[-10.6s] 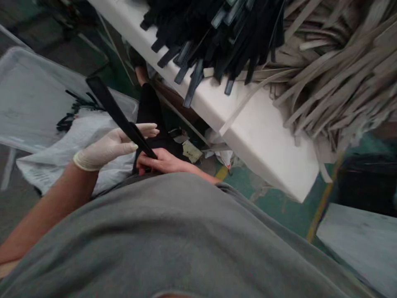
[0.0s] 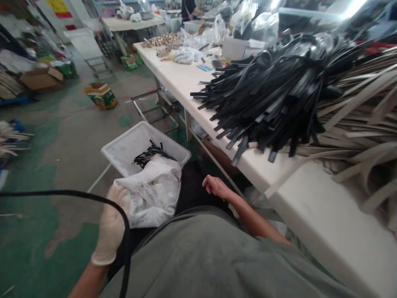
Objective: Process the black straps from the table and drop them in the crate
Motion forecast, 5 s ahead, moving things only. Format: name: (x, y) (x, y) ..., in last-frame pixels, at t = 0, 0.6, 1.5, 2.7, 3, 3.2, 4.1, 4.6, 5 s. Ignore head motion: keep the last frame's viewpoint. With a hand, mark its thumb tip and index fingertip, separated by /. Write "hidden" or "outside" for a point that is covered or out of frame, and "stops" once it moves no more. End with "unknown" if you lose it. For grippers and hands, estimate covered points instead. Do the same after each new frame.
black straps, small bunch: hidden (172, 183) (189, 172) (188, 173) (188, 173) (186, 174) (141, 178) (151, 162) (153, 156)
white plastic bag: (151, 195) (151, 195) (151, 195) (151, 195) (151, 195) (151, 195) (137, 210) (135, 203) (138, 201)
left hand: (136, 200)/(127, 186) (181, 196)/(182, 195) (186, 161)/(184, 167) (162, 163)/(165, 175) (155, 200)/(146, 209) (156, 198)/(151, 206) (127, 181)/(134, 182) (157, 196)/(161, 196) (164, 207)/(164, 204)
right hand: (205, 175)/(203, 189) (180, 186)/(182, 212) (188, 179)/(186, 183) (190, 174)/(187, 179) (186, 176)/(184, 181) (185, 177)/(184, 181) (137, 202)/(148, 199) (139, 175)/(146, 178) (143, 170)/(151, 173)

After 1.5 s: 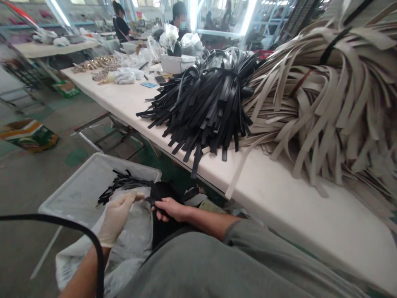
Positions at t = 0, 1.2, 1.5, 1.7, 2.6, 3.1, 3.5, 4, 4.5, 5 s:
black straps, small bunch: (154, 197) (154, 198) (153, 199) (152, 201) (82, 238) (93, 211) (98, 201) (111, 204) (122, 235) (136, 231)
white plastic bag: (118, 244) (118, 244) (118, 244) (118, 244) (79, 290) (76, 280) (81, 274) (75, 273) stops
clear plastic sleeve: hidden hidden hidden hidden hidden hidden hidden (68, 252) (66, 243) (73, 245)
left hand: (140, 192)/(144, 197) (116, 202)/(126, 212) (123, 246)/(116, 262) (126, 241)/(123, 255) (53, 257)/(73, 248) (113, 249)/(122, 243) (126, 258)/(129, 252) (88, 245)/(92, 250) (76, 239)/(83, 239) (88, 242)/(91, 242)
right hand: (155, 206)/(154, 212) (156, 200)/(155, 206) (152, 203)/(152, 209) (151, 205)/(152, 210) (80, 277)/(99, 262) (78, 236)/(93, 234) (86, 224)/(100, 223) (106, 217)/(111, 220) (129, 241)/(129, 244) (154, 231)/(151, 230)

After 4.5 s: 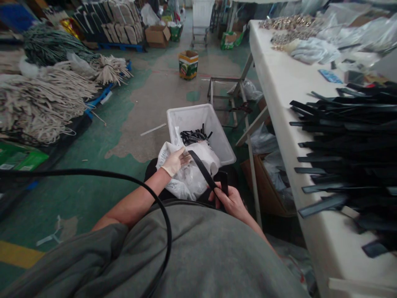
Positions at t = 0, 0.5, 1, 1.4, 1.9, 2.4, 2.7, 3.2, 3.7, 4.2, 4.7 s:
black straps, small bunch: (210, 178) (207, 182) (207, 182) (206, 170) (205, 164) (202, 166) (203, 169) (202, 164) (202, 163) (201, 171) (206, 165)
clear plastic sleeve: (181, 145) (181, 149) (181, 151) (190, 151) (193, 141) (194, 155) (194, 161) (195, 159) (195, 158) (192, 158) (197, 158)
left hand: (184, 148)/(186, 151) (185, 156)/(187, 158) (187, 158)/(188, 160) (199, 160)/(199, 163) (198, 148)/(200, 150) (194, 154)/(196, 155) (199, 165)/(201, 167) (201, 166)/(201, 169) (199, 162)/(200, 164) (196, 159)/(198, 162) (203, 169)/(206, 169)
right hand: (213, 188)/(207, 187) (217, 198)/(212, 192) (216, 197)/(212, 192) (205, 179)/(202, 183) (204, 169)/(201, 176) (201, 173)/(199, 179) (201, 175)/(200, 183) (200, 171)/(198, 179) (201, 173)/(200, 180) (201, 176)/(201, 183) (206, 170)/(204, 166)

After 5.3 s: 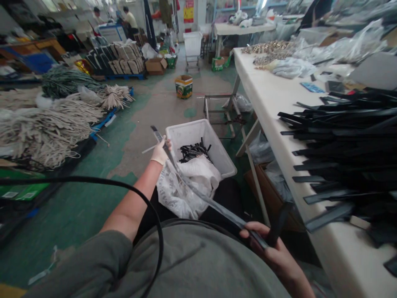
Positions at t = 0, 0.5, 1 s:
black straps, small bunch: (217, 207) (209, 176) (221, 172)
left hand: (164, 139)/(166, 136) (198, 187)/(202, 187) (210, 200)/(210, 205)
right hand: (260, 243)/(247, 225) (215, 171)/(207, 170) (218, 167)/(212, 168)

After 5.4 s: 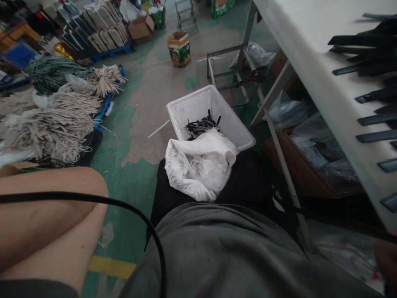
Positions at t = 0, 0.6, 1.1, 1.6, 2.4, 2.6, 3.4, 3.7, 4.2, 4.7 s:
black straps, small bunch: hidden (259, 168) (239, 156) (209, 153) (254, 97) (240, 114) (231, 99) (241, 103) (221, 168) (219, 163)

